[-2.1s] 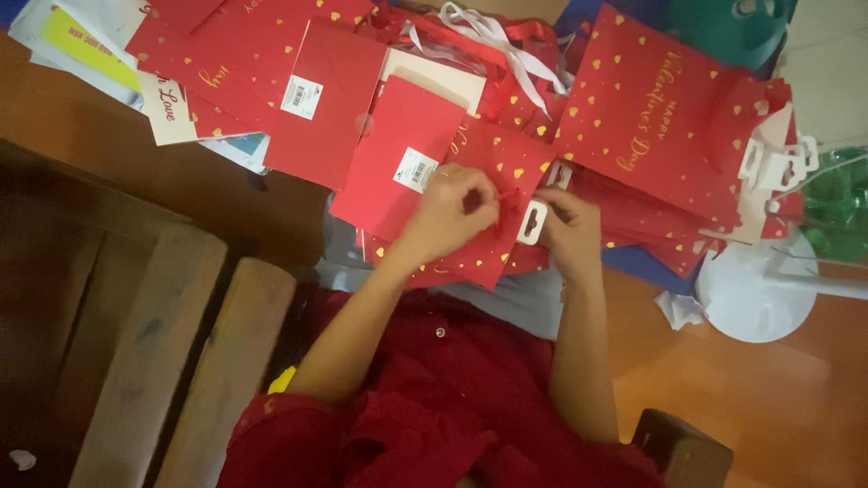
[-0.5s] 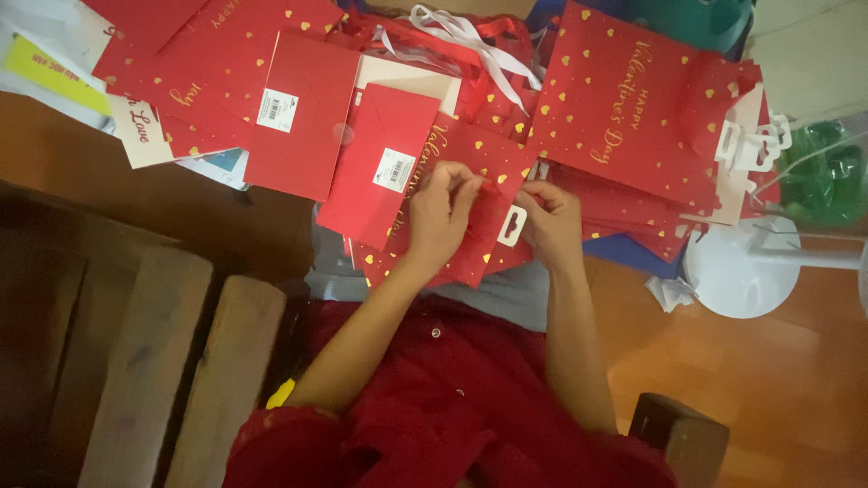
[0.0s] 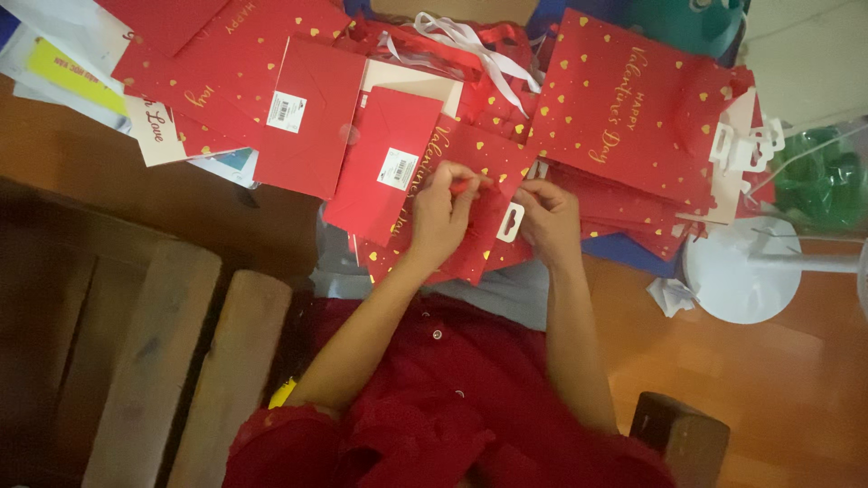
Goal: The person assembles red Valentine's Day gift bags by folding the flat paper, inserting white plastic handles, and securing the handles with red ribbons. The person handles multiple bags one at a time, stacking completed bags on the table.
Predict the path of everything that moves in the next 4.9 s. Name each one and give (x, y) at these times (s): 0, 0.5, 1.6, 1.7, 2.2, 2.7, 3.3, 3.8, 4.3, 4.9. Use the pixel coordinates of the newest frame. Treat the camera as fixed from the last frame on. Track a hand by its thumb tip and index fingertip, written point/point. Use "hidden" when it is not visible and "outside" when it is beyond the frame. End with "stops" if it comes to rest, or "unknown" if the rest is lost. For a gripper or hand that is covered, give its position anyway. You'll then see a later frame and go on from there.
red Valentine's gift bag with gold hearts: (427, 184) (428, 184) (428, 182) (426, 183) (432, 182) (418, 184) (406, 175) (405, 172) (404, 177) (406, 182)
red ribbon handle: (464, 188) (457, 186) (442, 210) (435, 210) (410, 143) (412, 147) (401, 135) stops
left hand: (480, 181)/(474, 175) (476, 180)/(473, 179) (483, 186)/(483, 184) (479, 181)/(477, 177) (428, 188)/(437, 180) (472, 239)/(463, 228) (458, 217)/(444, 211) (453, 204)/(436, 202) (463, 234)/(442, 212) (455, 234)/(444, 223)
right hand: (514, 181)/(506, 181) (514, 182)/(506, 182) (510, 187)/(507, 188) (512, 186)/(507, 186) (514, 183)/(505, 183) (503, 211)/(497, 196) (494, 202)/(489, 184) (467, 228)/(471, 192) (470, 226)/(468, 201) (472, 229)/(471, 220)

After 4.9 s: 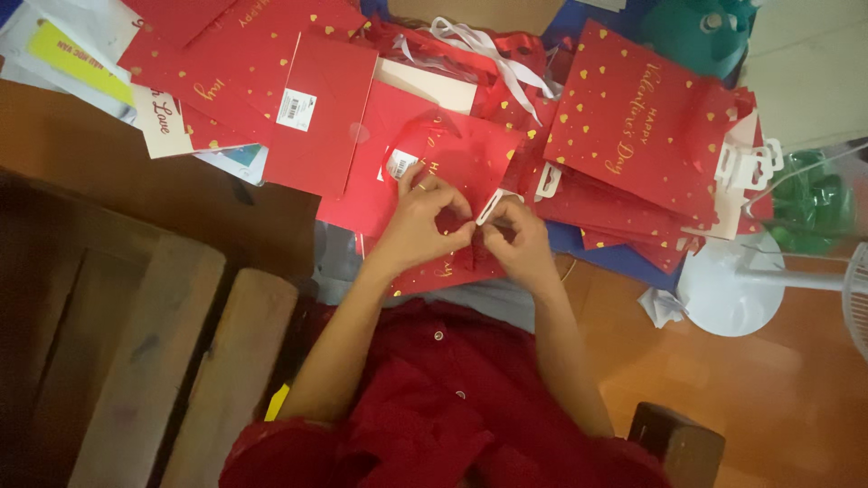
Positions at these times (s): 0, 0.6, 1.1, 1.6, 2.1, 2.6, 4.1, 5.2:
red ribbon handle: (423, 125) (421, 126) (416, 140) (399, 133) (491, 228) (497, 227) (497, 230) (502, 247)
right hand: (487, 226)/(485, 217) (477, 228)/(483, 217) (500, 216)/(506, 209) (479, 222)/(486, 214) stops

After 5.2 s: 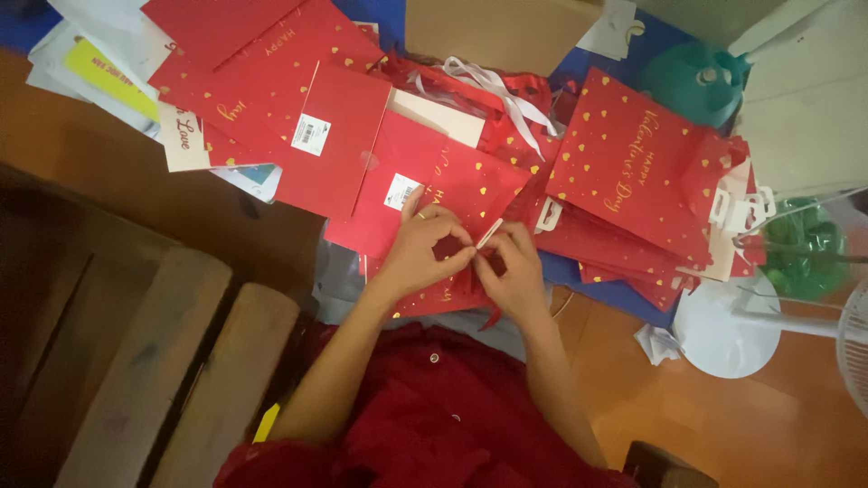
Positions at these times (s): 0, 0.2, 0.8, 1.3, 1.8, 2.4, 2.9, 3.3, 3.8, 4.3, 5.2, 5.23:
red Valentine's gift bag with gold hearts: (426, 199) (427, 200) (426, 201) (426, 200) (422, 197) (420, 200) (412, 197) (429, 217) (463, 212) (369, 142) (380, 150) (389, 154)
cream gift bag with red base: (414, 110) (414, 110) (414, 110) (414, 110) (414, 110) (414, 110) (414, 110) (414, 110) (414, 110) (414, 110) (436, 161) (459, 158)
red ribbon handle: (494, 278) (493, 282) (501, 280) (498, 278) (496, 276) (517, 260) (512, 149) hidden hidden hidden hidden hidden
left hand: (470, 253)/(466, 245) (464, 254)/(473, 242) (465, 259)/(466, 248) (459, 260)/(459, 257) (456, 254)/(452, 252) (465, 255)/(450, 250) (455, 244)/(442, 242) (482, 277)/(467, 272) (494, 319)/(486, 317) (459, 253)/(452, 230) (403, 221)/(409, 198) (411, 230)/(419, 205)
right hand: (476, 254)/(483, 242) (480, 256)/(485, 244) (484, 255)/(485, 242) (483, 255)/(486, 250) (486, 254)/(480, 250) (527, 214)/(516, 209) (506, 135)/(514, 99) (487, 263)/(522, 211) (560, 246)/(557, 238) (480, 197)/(480, 176) (449, 215)/(437, 190) (446, 211)/(436, 190)

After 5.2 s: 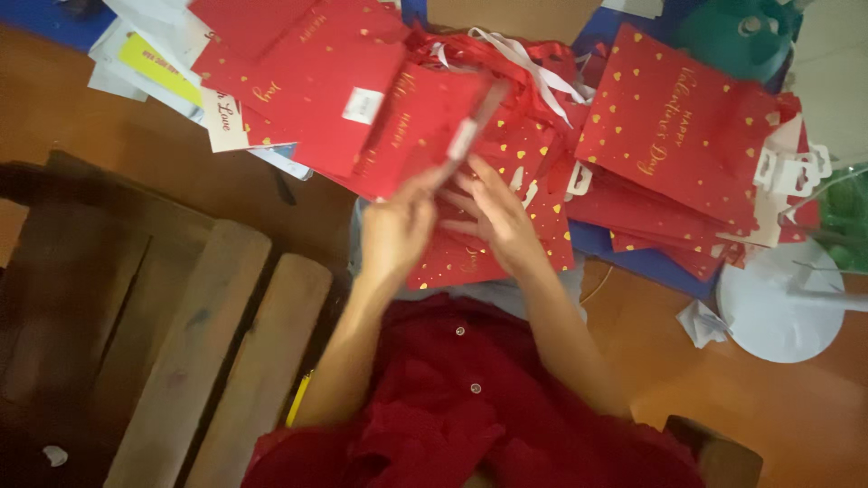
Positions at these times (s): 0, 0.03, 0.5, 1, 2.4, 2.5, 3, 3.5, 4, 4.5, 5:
red Valentine's gift bag with gold hearts: (407, 125) (416, 128) (413, 88) (337, 76) stops
cream gift bag with red base: (464, 136) (487, 132) (513, 124) (406, 134) stops
red Valentine's gift bag with gold hearts: (481, 224) (481, 224) (481, 224) (463, 225) (433, 215) (437, 213) stops
white ribbon handle: (525, 187) (525, 187) (525, 187) (525, 187) (490, 232) (491, 228) (487, 207) (481, 216) (483, 220) (467, 185) (466, 199)
left hand: (430, 193)/(436, 170) (438, 202)/(446, 177) (464, 239)/(471, 231) (485, 209)/(489, 193) (493, 209)/(494, 205) (492, 204)/(493, 200) (479, 199)/(478, 190) (478, 195)/(478, 196) (495, 205)/(496, 197) (485, 200)/(479, 178) (463, 187)/(472, 193)
right hand: (476, 186)/(465, 163) (473, 182)/(463, 164) (473, 163)/(480, 145) (530, 174)/(531, 150) (523, 217)/(528, 188) (518, 218)/(523, 183) (499, 212)/(508, 204) (514, 203)/(514, 199) (509, 210)/(509, 200) (501, 212)/(503, 207) (514, 206)/(516, 204)

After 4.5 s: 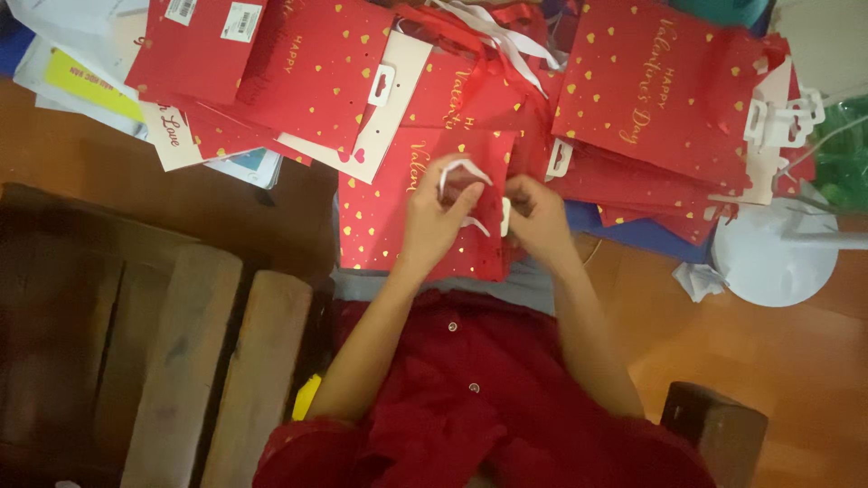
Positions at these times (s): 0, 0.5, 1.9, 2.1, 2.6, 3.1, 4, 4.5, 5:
white ribbon handle: (452, 174) (452, 189) (457, 209) (454, 206) (455, 208) (447, 199) (436, 170) (447, 202) (461, 213)
left hand: (472, 187)/(464, 164) (447, 176)/(458, 181) (477, 196)/(473, 188) (471, 190)/(467, 190) (479, 201)/(479, 186) (463, 183)/(461, 183) (480, 223)/(470, 216) (494, 238)/(471, 229) (487, 236)/(471, 232)
right hand: (490, 197)/(492, 191) (504, 190)/(506, 188) (497, 191)/(492, 187) (493, 190)/(491, 187) (494, 188)/(492, 185) (491, 188)/(490, 185) (503, 203)/(499, 188) (494, 234)/(496, 218) (505, 224)/(508, 209)

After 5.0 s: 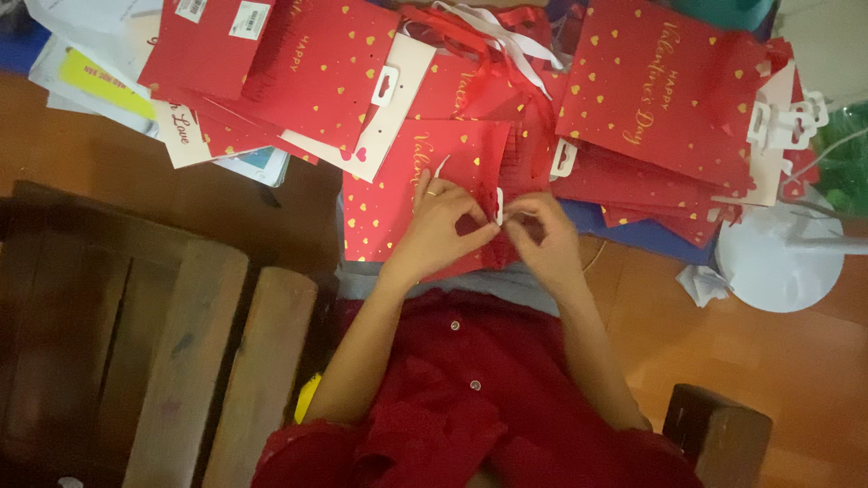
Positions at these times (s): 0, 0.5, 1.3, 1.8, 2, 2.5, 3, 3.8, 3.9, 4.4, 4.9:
white ribbon handle: (468, 210) (504, 215) (511, 238) (514, 234) (529, 208) (524, 219) (532, 232) (529, 236) (528, 236) (523, 236) (563, 174)
left hand: (493, 233)/(478, 228) (493, 235)/(476, 228) (492, 233)/(477, 225) (489, 232)/(476, 225) (489, 233)/(475, 228) (489, 233)/(476, 226) (491, 234)/(478, 227) (487, 238)/(484, 233) (484, 238)/(479, 237) (483, 236)/(477, 238) (509, 242)/(478, 221)
right hand: (511, 221)/(514, 207) (516, 213)/(520, 202) (496, 236)/(507, 217) (499, 234)/(506, 222) (518, 206)/(523, 198) (507, 214)/(511, 208) (508, 221)/(510, 210) (508, 231)/(510, 220) (506, 231)/(510, 222) (509, 235)/(509, 224) (553, 134)/(550, 131)

